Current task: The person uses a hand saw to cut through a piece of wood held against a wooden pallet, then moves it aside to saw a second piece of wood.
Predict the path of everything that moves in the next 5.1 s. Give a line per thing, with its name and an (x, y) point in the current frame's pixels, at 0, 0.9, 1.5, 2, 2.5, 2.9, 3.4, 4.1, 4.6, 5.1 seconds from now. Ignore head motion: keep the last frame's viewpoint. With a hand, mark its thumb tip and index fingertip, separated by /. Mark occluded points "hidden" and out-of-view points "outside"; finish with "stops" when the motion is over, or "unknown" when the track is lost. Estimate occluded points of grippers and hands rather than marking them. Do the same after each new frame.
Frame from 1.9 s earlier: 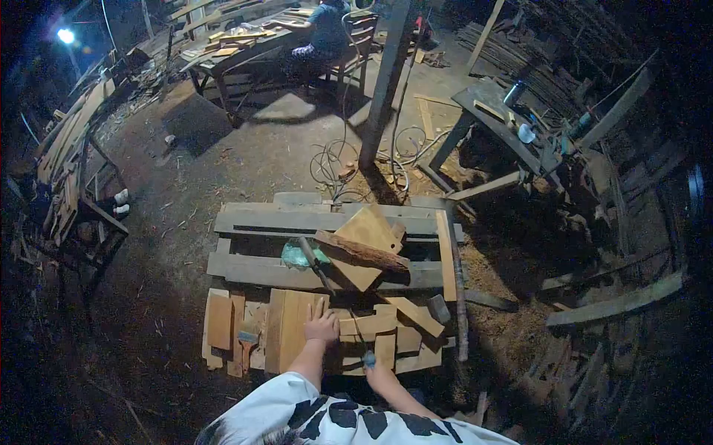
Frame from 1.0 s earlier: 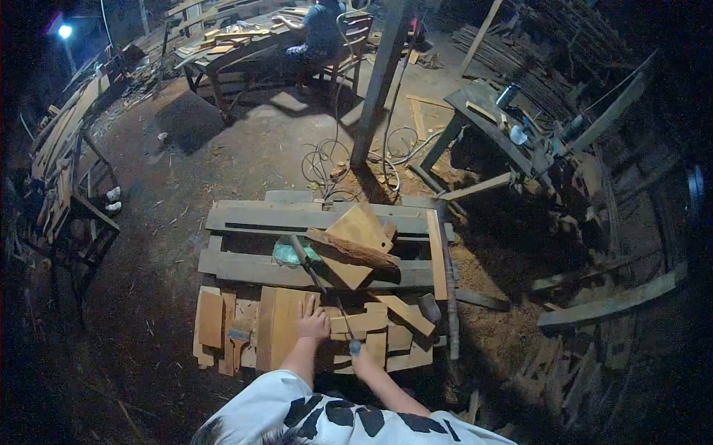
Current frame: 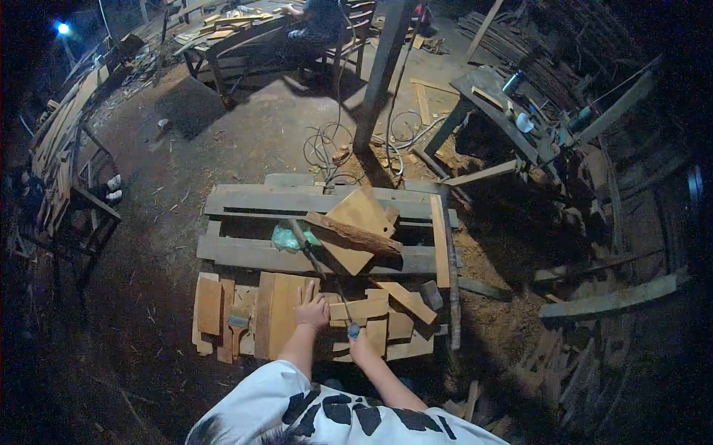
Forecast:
small hand saw with blue handle: (350, 320) (353, 327) (355, 330) (351, 322) (351, 323) (351, 322) (358, 338) (360, 338) (353, 324) (354, 329)
right hand: (351, 337)/(360, 333) (354, 347)/(362, 343) (357, 347)/(363, 347) (353, 341)/(362, 337) (354, 342)/(362, 338) (352, 339)/(361, 340) (359, 358)/(367, 354) (362, 358)/(371, 355) (355, 347)/(364, 343) (357, 351)/(365, 346)

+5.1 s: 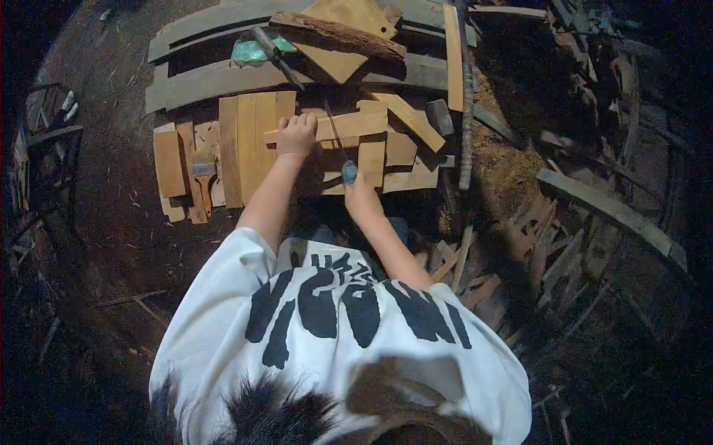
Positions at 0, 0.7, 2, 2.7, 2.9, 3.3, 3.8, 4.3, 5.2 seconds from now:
small hand saw with blue handle: (344, 155) (350, 161) (342, 146) (354, 161) (338, 137) (337, 134) (346, 147) (352, 157) (351, 155)
left hand: (310, 123)/(310, 122) (309, 123)/(309, 119) (311, 123)/(312, 120) (310, 124)/(311, 120) (310, 125)/(311, 119) (314, 135)/(311, 119) (315, 138)/(313, 116) (311, 125)/(310, 120) (311, 126)/(312, 121)
right hand: (348, 184)/(358, 176) (358, 190)/(364, 184) (349, 175)/(356, 169) (361, 188)/(369, 181) (346, 162)/(352, 155) (342, 158)/(352, 154) (353, 173)/(361, 166) (356, 181)/(362, 174) (358, 180)/(364, 177)

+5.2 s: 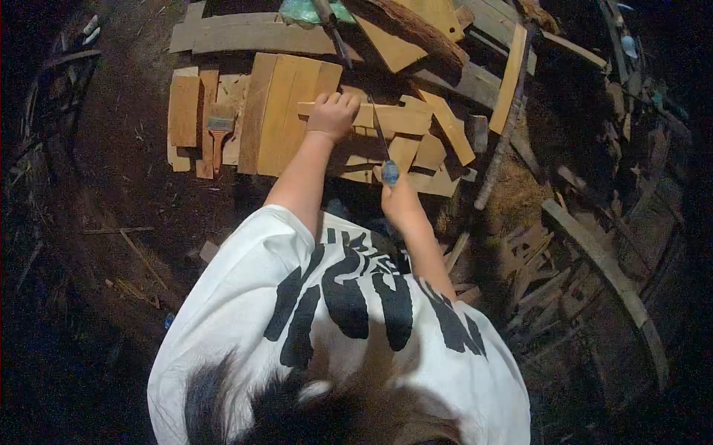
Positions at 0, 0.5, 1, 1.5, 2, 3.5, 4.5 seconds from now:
small hand saw with blue handle: (385, 152) (379, 140) (378, 131) (381, 144) (386, 166) (383, 150) (377, 127)
right hand: (387, 180)/(392, 177) (379, 169)/(385, 164) (379, 159)/(384, 150) (379, 175)/(387, 170) (386, 193)/(391, 189) (380, 177)/(388, 172) (378, 158)/(386, 155)

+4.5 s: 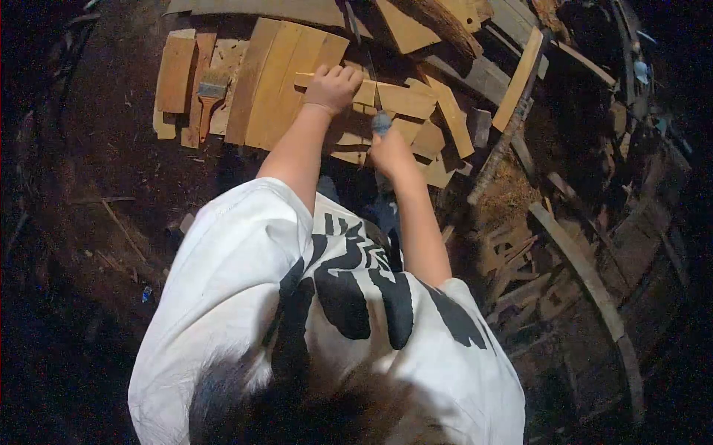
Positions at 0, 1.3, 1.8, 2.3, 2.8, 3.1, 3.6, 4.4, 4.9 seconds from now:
small hand saw with blue handle: (380, 107) (380, 115) (379, 109) (381, 111) (385, 131) (382, 113) (393, 161) (408, 166) (421, 185)
left hand: (352, 83)/(355, 78) (356, 86)/(361, 81) (356, 86)/(361, 79) (355, 87)/(358, 82) (359, 84)/(360, 81) (359, 86)/(361, 83) (357, 87)/(359, 82) (357, 84)/(357, 81) (346, 100)/(359, 75)
right hand: (377, 140)/(386, 137) (378, 142)/(386, 139) (371, 136)/(379, 133) (376, 136)/(379, 137) (380, 153)/(385, 149) (375, 137)/(381, 133) (391, 192)/(400, 190) (396, 194)/(406, 193) (407, 206)/(414, 206)

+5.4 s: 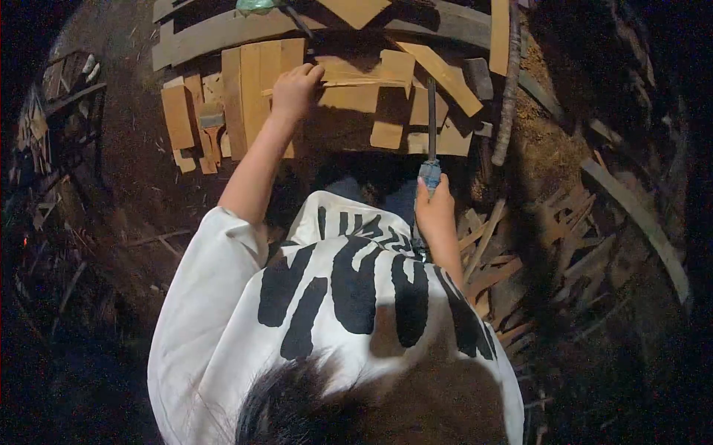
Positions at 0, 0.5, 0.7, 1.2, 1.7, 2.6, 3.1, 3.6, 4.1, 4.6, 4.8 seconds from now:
small hand saw with blue handle: (431, 151) (408, 149) (401, 147) (374, 139) (374, 134) (367, 113) stops
left hand: (319, 86)/(317, 72) (320, 91)/(322, 80) (323, 89)/(325, 80) (330, 93)/(329, 87) (332, 90)/(329, 87) (333, 62)/(329, 64) stops
right hand: (422, 179)/(439, 175) (402, 180)/(420, 174) (397, 179)/(412, 174) (377, 174)/(393, 168) (381, 172)/(394, 159) (373, 145)/(385, 143) (380, 159)/(388, 151) (372, 145)/(379, 136) (376, 152)/(384, 144) (376, 149)/(384, 138) (372, 148)/(382, 139)

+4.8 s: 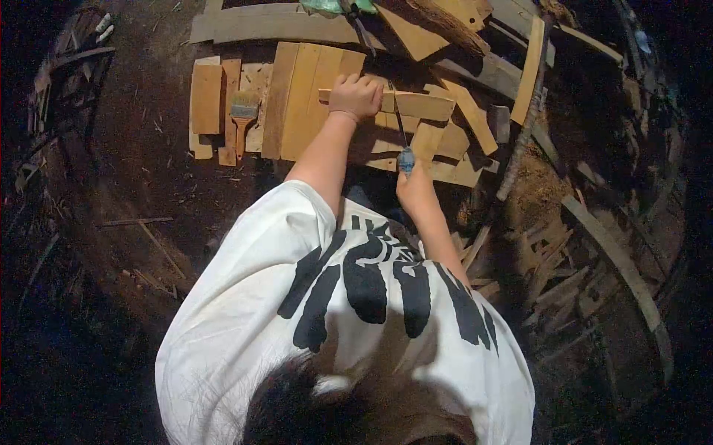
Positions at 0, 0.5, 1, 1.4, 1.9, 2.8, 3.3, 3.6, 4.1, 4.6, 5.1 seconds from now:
small hand saw with blue handle: (403, 142) (403, 141) (404, 140) (402, 138) (398, 119) (407, 151) (408, 155) (404, 146) (398, 129) stops
left hand: (380, 86)/(373, 88) (380, 87)/(374, 88) (378, 87)/(372, 88) (380, 88)/(373, 89) (379, 87)/(372, 88) (381, 87)/(372, 89) (379, 86)/(371, 90) (379, 86)/(370, 90) (379, 86)/(370, 90) (379, 86)/(374, 84) (366, 107)/(376, 84)
right hand: (403, 171)/(411, 164) (403, 173)/(414, 163) (407, 170)/(415, 164) (402, 168)/(410, 160) (402, 148)/(409, 138) (409, 186)/(417, 172) (408, 188)/(419, 179) (404, 177)/(412, 170) (399, 161)/(409, 152) (402, 154)/(412, 146) (400, 155)/(403, 148)

